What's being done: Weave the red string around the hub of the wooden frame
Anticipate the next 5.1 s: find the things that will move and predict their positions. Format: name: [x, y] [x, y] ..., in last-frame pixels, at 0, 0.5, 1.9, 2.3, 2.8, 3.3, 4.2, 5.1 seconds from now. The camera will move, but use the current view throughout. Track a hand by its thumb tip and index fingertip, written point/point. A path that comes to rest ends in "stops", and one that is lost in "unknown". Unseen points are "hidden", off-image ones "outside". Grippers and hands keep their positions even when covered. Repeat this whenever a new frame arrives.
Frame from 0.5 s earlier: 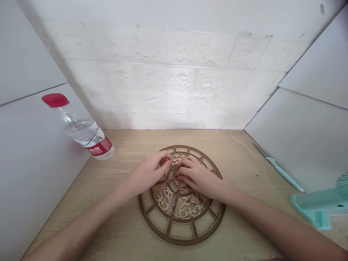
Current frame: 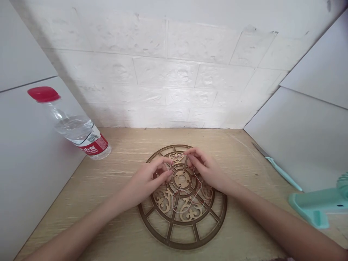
round carved wooden frame: [182, 180] [182, 180] [183, 183] [188, 185] [189, 189] [190, 190] [190, 189] [181, 171]
thin red string: [186, 193] [185, 193] [192, 201] [199, 209] [203, 215] [203, 215] [204, 216] [194, 189]
left hand: [175, 171]/[175, 167] [172, 167]/[176, 170] [162, 158]/[163, 158] [163, 161]/[158, 151] [163, 159]/[161, 152] [163, 160]/[161, 153] [164, 167]/[163, 154] [169, 166]/[151, 146]
right hand: [190, 157]/[184, 157] [187, 165]/[183, 154] [176, 166]/[177, 172] [179, 169]/[182, 175] [181, 172]/[184, 180] [179, 173]/[183, 179] [181, 173]/[186, 179] [188, 162]/[185, 165]

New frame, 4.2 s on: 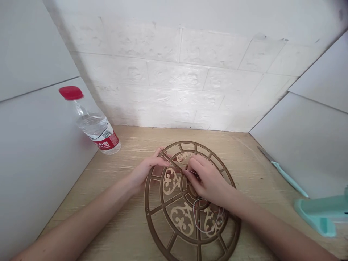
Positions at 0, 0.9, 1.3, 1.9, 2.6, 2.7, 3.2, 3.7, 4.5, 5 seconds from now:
round carved wooden frame: [194, 187] [187, 170] [184, 165] [187, 166] [190, 164] [189, 164] [186, 156] [183, 154] [182, 172] [184, 171]
thin red string: [207, 213] [199, 187] [198, 181] [201, 181] [205, 184] [204, 184] [201, 174] [200, 170] [207, 186] [215, 195]
left hand: [171, 164]/[171, 152] [176, 163]/[159, 144] [175, 160]/[156, 147] [176, 160]/[158, 145] [177, 160]/[156, 140] [176, 160]/[157, 139] [172, 154]/[149, 131] [168, 149]/[150, 140] [171, 154]/[153, 151] [173, 158]/[153, 149]
right hand: [187, 171]/[193, 177] [194, 160]/[191, 163] [190, 153]/[188, 156] [185, 151]/[181, 154] [189, 147]/[183, 146] [189, 147]/[185, 145] [195, 145]/[196, 139] [198, 145]/[206, 130] [195, 148]/[193, 142] [189, 160]/[184, 158]

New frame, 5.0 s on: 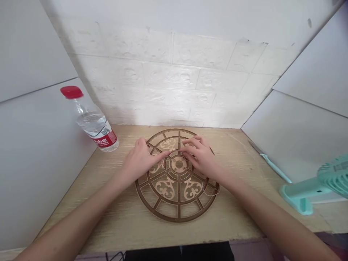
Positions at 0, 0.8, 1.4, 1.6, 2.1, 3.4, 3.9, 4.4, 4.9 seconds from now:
round carved wooden frame: [179, 165] [182, 166] [183, 168] [183, 168] [183, 167] [173, 173] [171, 174] [173, 167] [174, 168]
thin red string: [208, 184] [213, 188] [212, 187] [212, 187] [212, 189] [203, 173] [197, 170] [176, 156] [161, 171]
left hand: [169, 152]/[149, 145] [171, 153]/[151, 148] [172, 154]/[153, 149] [172, 154]/[153, 149] [172, 154]/[152, 149] [169, 155]/[153, 137] [169, 156]/[153, 142] [167, 151]/[146, 140] [168, 151]/[148, 140]
right hand: [184, 154]/[179, 153] [187, 148]/[180, 145] [185, 148]/[182, 144] [186, 149]/[183, 145] [187, 150]/[182, 146] [188, 146]/[186, 139] [185, 165]/[184, 161] [183, 153]/[181, 156] [183, 152]/[180, 155]

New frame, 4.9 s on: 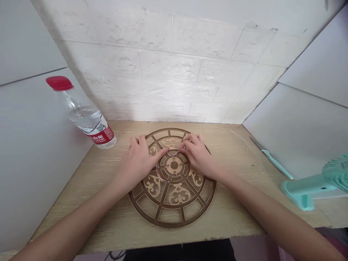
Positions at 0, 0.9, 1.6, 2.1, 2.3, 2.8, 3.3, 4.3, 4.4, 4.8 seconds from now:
round carved wooden frame: [175, 165] [174, 165] [175, 167] [174, 168] [174, 168] [168, 157] [168, 155] [166, 166] stops
thin red string: [160, 168] [160, 168] [160, 172] [160, 174] [160, 174] [170, 166] [167, 167] [156, 180] stops
left hand: [168, 148]/[146, 137] [167, 147]/[145, 135] [169, 149]/[149, 136] [168, 148]/[148, 136] [167, 149]/[148, 136] [159, 140]/[137, 133] [161, 141]/[139, 130] [166, 148]/[146, 132] stops
right hand: [183, 149]/[180, 152] [187, 149]/[180, 148] [188, 152]/[181, 153] [189, 157]/[182, 156] [188, 158]/[182, 157] [196, 141]/[197, 129] [186, 153]/[187, 139] [191, 152]/[188, 154] [191, 153]/[187, 154] [201, 148]/[190, 132]

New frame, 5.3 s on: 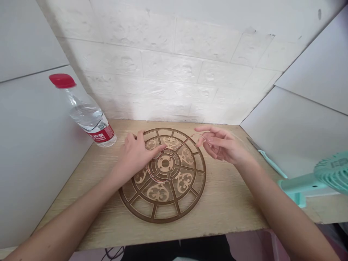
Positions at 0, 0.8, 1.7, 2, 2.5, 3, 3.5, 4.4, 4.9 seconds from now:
round carved wooden frame: [165, 163] [168, 167] [169, 169] [169, 171] [169, 171] [169, 171] [169, 171] [168, 168] [166, 164]
thin red string: [195, 138] [159, 183] [160, 184] [160, 186] [160, 186] [160, 187] [160, 187] [159, 185] [158, 180]
left hand: [165, 145]/[144, 131] [169, 150]/[149, 134] stops
right hand: [206, 139]/[196, 131] [183, 155]/[181, 153] [187, 156]/[182, 157] [190, 156]/[180, 155] [188, 157]/[180, 156] [189, 157]/[180, 156] [188, 156]/[180, 155] [189, 157]/[179, 156] [194, 151]/[191, 148]

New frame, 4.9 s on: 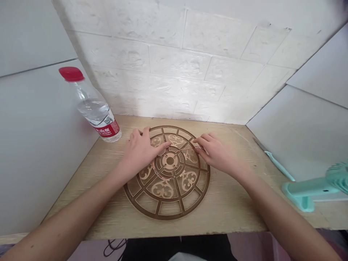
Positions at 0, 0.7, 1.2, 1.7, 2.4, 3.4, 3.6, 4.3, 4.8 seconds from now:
round carved wooden frame: [170, 161] [169, 160] [169, 160] [167, 165] [165, 166] [164, 171] [164, 172] stops
thin red string: [161, 175] [160, 174] [160, 175] [158, 180] [156, 183] [153, 190] [153, 190] [153, 193] [153, 193]
left hand: [171, 143]/[149, 129] [169, 142]/[148, 128] [170, 142]/[149, 129] [169, 143]/[148, 135] [177, 152]/[160, 129] [174, 148]/[163, 130] [174, 147]/[164, 130] [171, 146]/[165, 132] [171, 146]/[166, 133]
right hand: [198, 148]/[195, 146] [197, 152]/[190, 154] [199, 142]/[197, 144] [195, 147]/[192, 148] [191, 142]/[190, 144] [180, 163]/[177, 161] [181, 160]/[178, 160] [179, 162]/[177, 162] [178, 164]/[176, 162]

